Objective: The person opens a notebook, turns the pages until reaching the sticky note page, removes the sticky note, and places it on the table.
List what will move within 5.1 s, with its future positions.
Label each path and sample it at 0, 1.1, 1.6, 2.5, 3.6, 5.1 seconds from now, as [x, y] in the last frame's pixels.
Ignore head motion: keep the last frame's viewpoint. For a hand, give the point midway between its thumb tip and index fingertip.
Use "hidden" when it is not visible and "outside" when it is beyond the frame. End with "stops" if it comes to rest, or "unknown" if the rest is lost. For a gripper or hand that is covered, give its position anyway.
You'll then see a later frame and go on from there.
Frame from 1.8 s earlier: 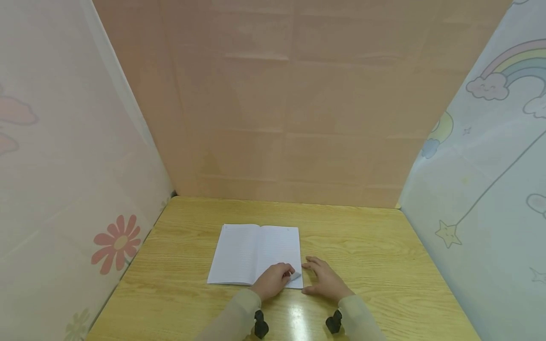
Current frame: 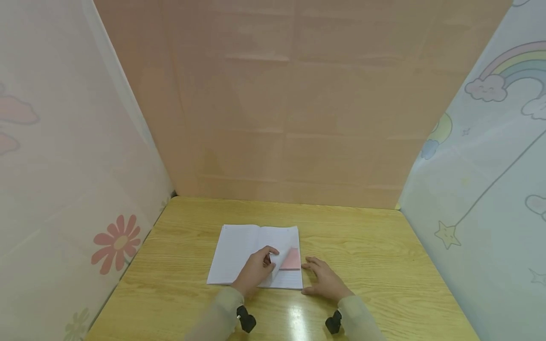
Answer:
left hand: [281, 263] [226, 263] [216, 274] [217, 280] stops

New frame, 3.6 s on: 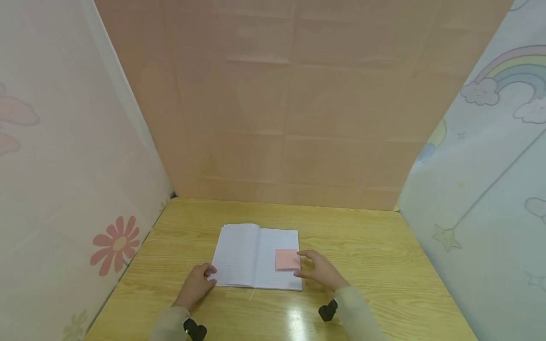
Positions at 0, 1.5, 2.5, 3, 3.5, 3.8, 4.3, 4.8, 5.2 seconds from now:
pink sticky note: [287, 260] [287, 259] [287, 254] [290, 252] [295, 249] [296, 248] [298, 246] [303, 246] [310, 243]
right hand: [301, 267] [299, 269] [302, 262] [306, 259] [310, 257] [311, 256] [313, 255] [318, 253] [325, 249]

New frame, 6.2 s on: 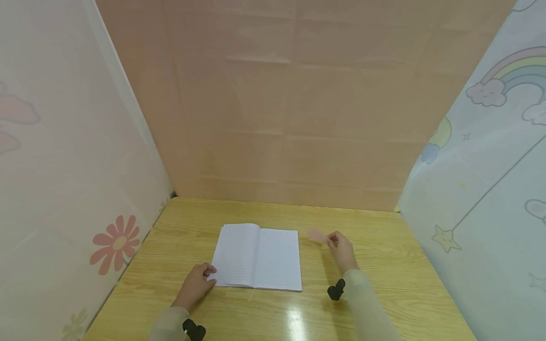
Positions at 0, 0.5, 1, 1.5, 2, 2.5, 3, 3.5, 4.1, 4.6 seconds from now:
pink sticky note: [317, 237] [314, 243] [313, 247] stops
right hand: [332, 243] [329, 248] [326, 256] [325, 260] [325, 261] [325, 259] [326, 254] [317, 258] [306, 275] [304, 282]

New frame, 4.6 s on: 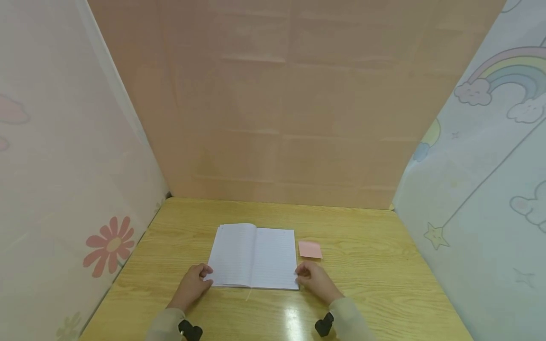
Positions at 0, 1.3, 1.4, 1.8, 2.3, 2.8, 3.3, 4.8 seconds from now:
left hand: [213, 281] [205, 261] stops

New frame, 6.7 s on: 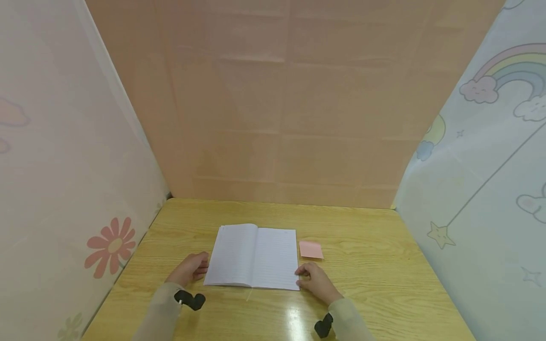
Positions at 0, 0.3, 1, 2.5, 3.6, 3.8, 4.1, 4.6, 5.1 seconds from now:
left hand: [210, 261] [211, 263] [216, 262] [222, 261] [229, 259] [228, 260] [223, 264] [222, 254] [232, 247]

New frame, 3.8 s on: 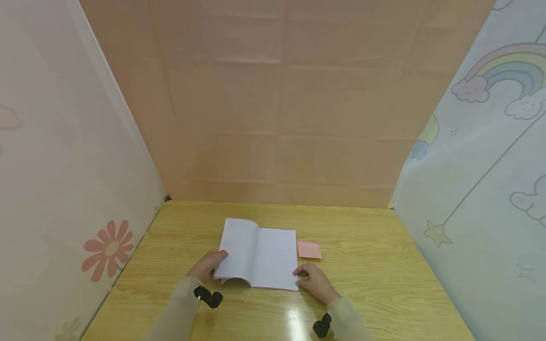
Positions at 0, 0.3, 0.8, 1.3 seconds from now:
left hand: [227, 261] [222, 265] [221, 255] [231, 247]

